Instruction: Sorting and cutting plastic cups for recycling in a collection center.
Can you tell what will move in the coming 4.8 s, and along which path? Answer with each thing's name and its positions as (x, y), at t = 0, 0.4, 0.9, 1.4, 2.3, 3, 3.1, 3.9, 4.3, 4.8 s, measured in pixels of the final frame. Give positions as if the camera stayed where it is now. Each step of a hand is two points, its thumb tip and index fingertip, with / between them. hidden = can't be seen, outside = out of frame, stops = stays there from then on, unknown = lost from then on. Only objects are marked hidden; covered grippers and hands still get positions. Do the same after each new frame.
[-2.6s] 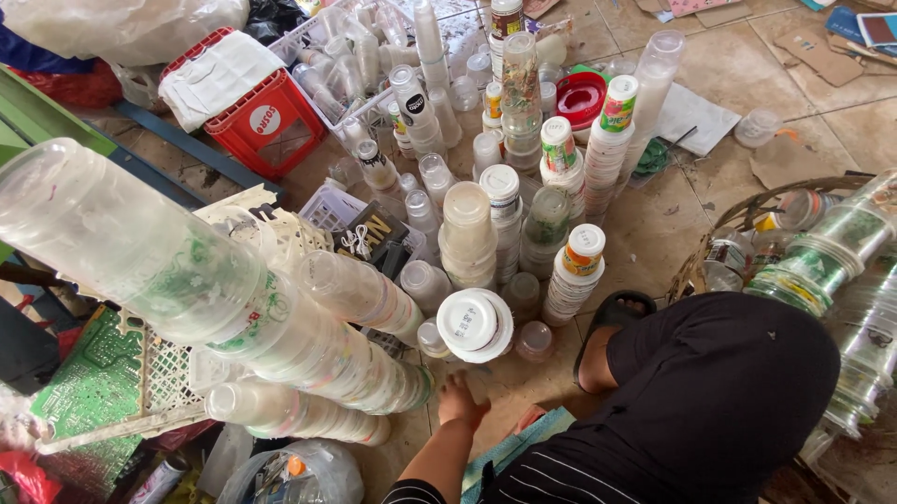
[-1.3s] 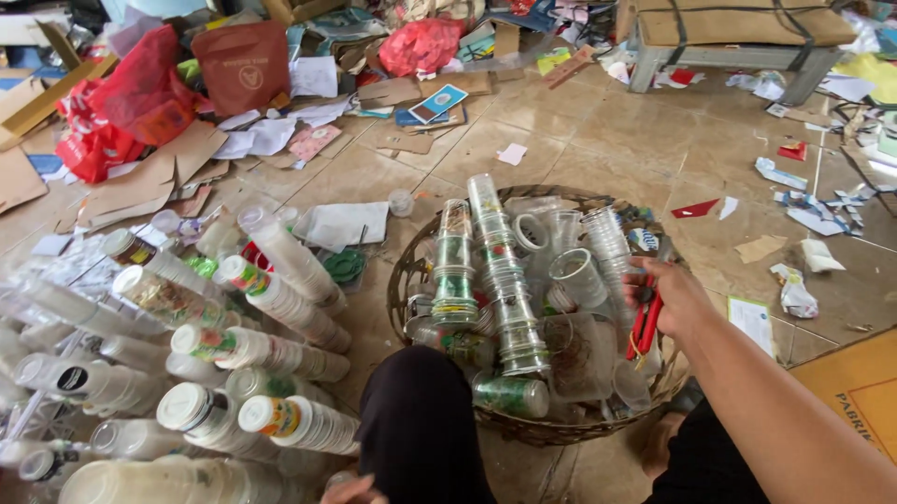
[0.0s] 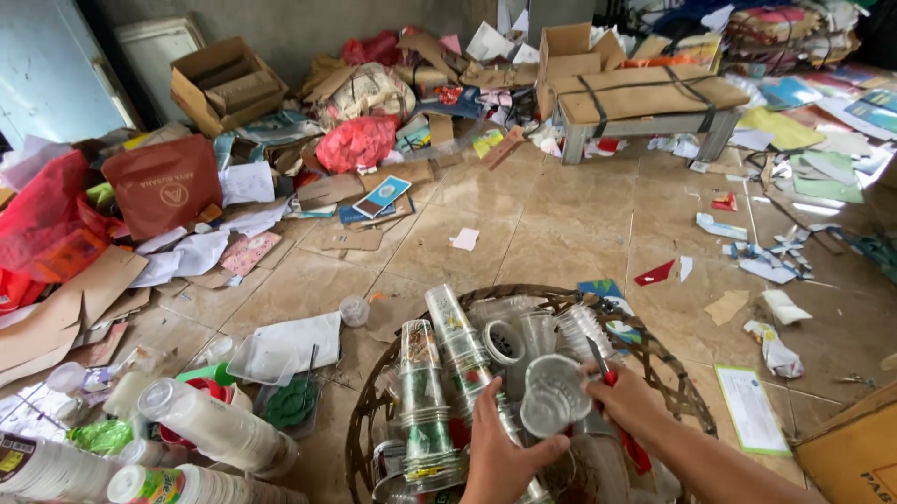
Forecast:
clear plastic cup: (554, 396) (543, 423) (533, 434) (548, 436) (537, 428) (543, 431) (543, 431) (548, 441) (547, 449) (547, 462)
red utility knife: (618, 406) (639, 478) (614, 500) (621, 503) (621, 487) (624, 476) stops
left hand: (564, 441)/(501, 382) (576, 474)/(515, 381) (576, 493)/(514, 396) (564, 468)/(549, 404) (550, 446)/(561, 413) (576, 462)/(549, 402) (577, 470)/(546, 402) (589, 483)/(547, 404) (584, 496)/(543, 407) outside/(546, 418)
right hand: (589, 389)/(582, 377) (620, 425)/(588, 405) (598, 495)/(573, 442) (601, 503)/(580, 445) (597, 495)/(579, 428) (599, 483)/(582, 441) (599, 482)/(581, 442) (605, 475)/(581, 433) (603, 471)/(580, 439) (604, 475)/(583, 449)

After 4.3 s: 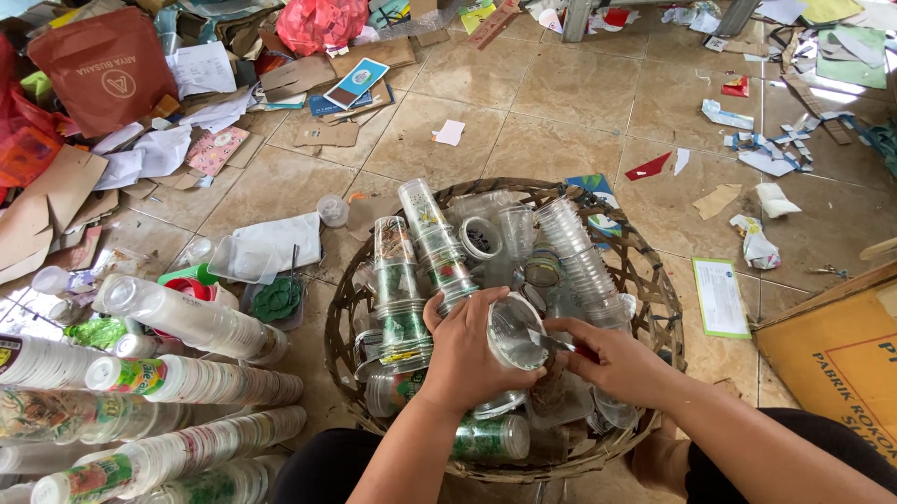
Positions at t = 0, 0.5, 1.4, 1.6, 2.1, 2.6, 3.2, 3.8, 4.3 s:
clear plastic cup: (512, 332) (511, 343) (507, 329) (509, 331) (511, 341) (513, 349) (513, 359) (514, 374) (512, 320)
red utility knife: (583, 351) (583, 357) (586, 367) (587, 366) (589, 362) (591, 362) (593, 366) (594, 359) (609, 381)
left hand: (539, 369)/(506, 291) (536, 385)/(509, 303) (538, 381)/(493, 280) (532, 375)/(498, 288) (534, 383)/(506, 299) (531, 393)/(512, 309) (528, 404)/(518, 320) (522, 399)/(518, 321) (537, 365)/(488, 278)
right hand: (560, 349)/(542, 322) (561, 352)/(546, 332) (561, 369)/(546, 344) (562, 367)/(546, 345) (561, 364)/(549, 336) (571, 370)/(546, 335) (575, 372)/(548, 343) (568, 361)/(546, 339) (584, 342)/(559, 306)

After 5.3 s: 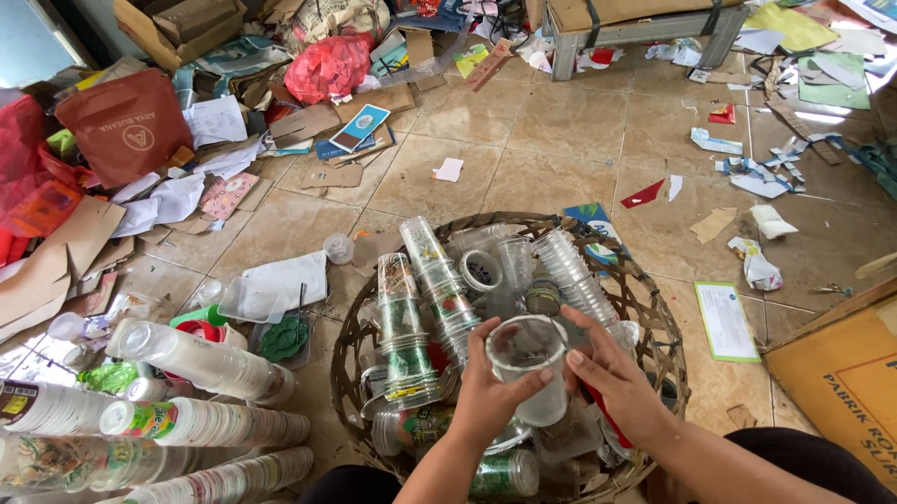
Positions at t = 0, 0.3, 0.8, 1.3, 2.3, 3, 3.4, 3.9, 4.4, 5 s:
clear plastic cup: (531, 365) (528, 360) (521, 357) (517, 356) (511, 357) stops
red utility knife: (601, 402) (587, 390) (581, 387) (574, 383) (569, 378) (569, 377) (570, 376) (577, 369) stops
left hand: (545, 376)/(498, 323) (538, 363)/(488, 327) (536, 361)/(484, 324) (530, 357)/(482, 327) (525, 356)/(474, 327) (527, 356)/(474, 329) (530, 359)/(477, 332) (528, 366)/(478, 328) (529, 373)/(482, 329) (537, 382)/(484, 325)
right hand: (570, 358)/(559, 311) (562, 369)/(551, 316) (554, 372)/(545, 318) (548, 369)/(538, 317) (541, 364)/(532, 315) (542, 364)/(531, 315) (541, 362)/(532, 317) (550, 359)/(537, 309) (553, 361)/(536, 315) (560, 365)/(542, 324)

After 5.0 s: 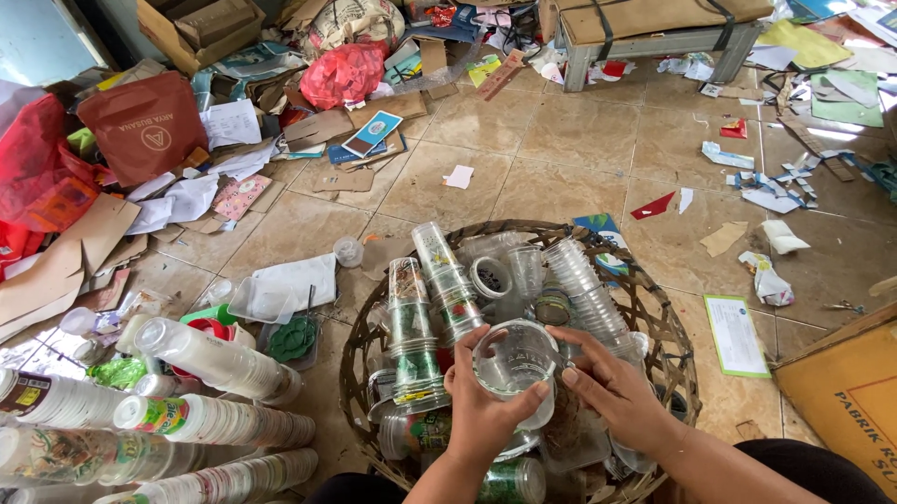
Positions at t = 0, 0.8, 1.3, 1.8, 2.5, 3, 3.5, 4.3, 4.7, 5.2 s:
clear plastic cup: (519, 368) (521, 376) (518, 379) (520, 390) (520, 398) (517, 417) (512, 414) (505, 370) (504, 360) (504, 361)
red utility knife: (589, 381) (593, 389) (592, 392) (593, 394) (593, 393) (596, 397) (588, 397) (604, 392) (591, 399) (588, 397)
left hand: (545, 390)/(492, 330) (544, 401)/(502, 336) (534, 400)/(498, 335) (539, 398)/(502, 338) (524, 390)/(505, 342) (506, 370)/(512, 352) (518, 371)/(511, 350) (534, 383)/(480, 321) (544, 394)/(481, 327) (538, 392)/(481, 331)
right hand: (568, 373)/(550, 332) (572, 380)/(555, 341) (570, 383)/(553, 343) (569, 384)/(549, 349) (570, 385)/(550, 350) (576, 395)/(549, 373) (565, 402)/(545, 383) (576, 383)/(558, 335) (564, 398)/(548, 349) (559, 398)/(545, 351)

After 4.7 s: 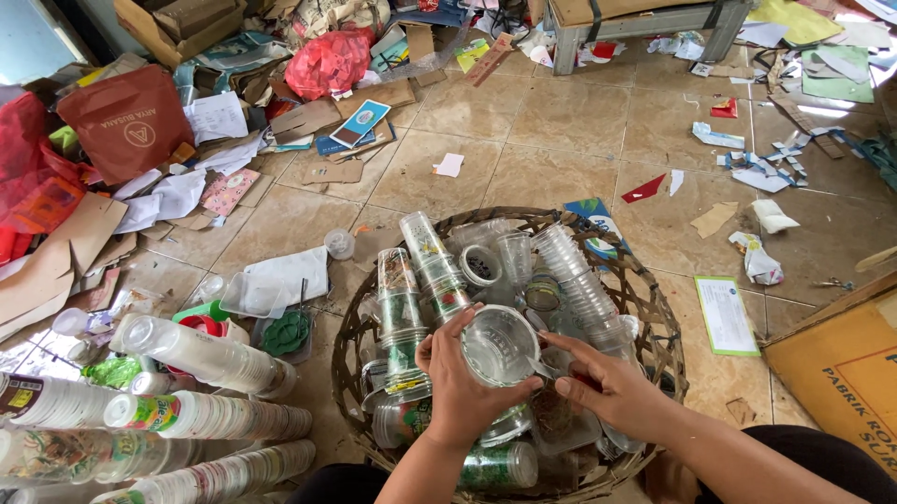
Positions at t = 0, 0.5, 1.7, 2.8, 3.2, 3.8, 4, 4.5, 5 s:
clear plastic cup: (498, 347) (498, 349) (502, 355) (506, 361) (500, 365) (512, 386) (511, 390) (495, 359) (494, 350)
red utility knife: (586, 384) (582, 381) (584, 381) (589, 377) (623, 401) (612, 408) (595, 396) (583, 381) (582, 377)
left hand: (539, 380)/(474, 315) (532, 378)/(474, 319) (538, 381)/(481, 323) (533, 393)/(490, 325) (521, 373)/(477, 312) (483, 340)/(492, 326) (493, 353)/(493, 330) (523, 375)/(481, 319) (523, 383)/(479, 320)
right hand: (559, 383)/(543, 335) (553, 383)/(540, 338) (554, 379)/(538, 334) (564, 373)/(544, 336) (592, 346)/(573, 342) (581, 359)/(551, 326) (568, 375)/(542, 337) (564, 382)/(543, 338) (563, 382)/(543, 343)

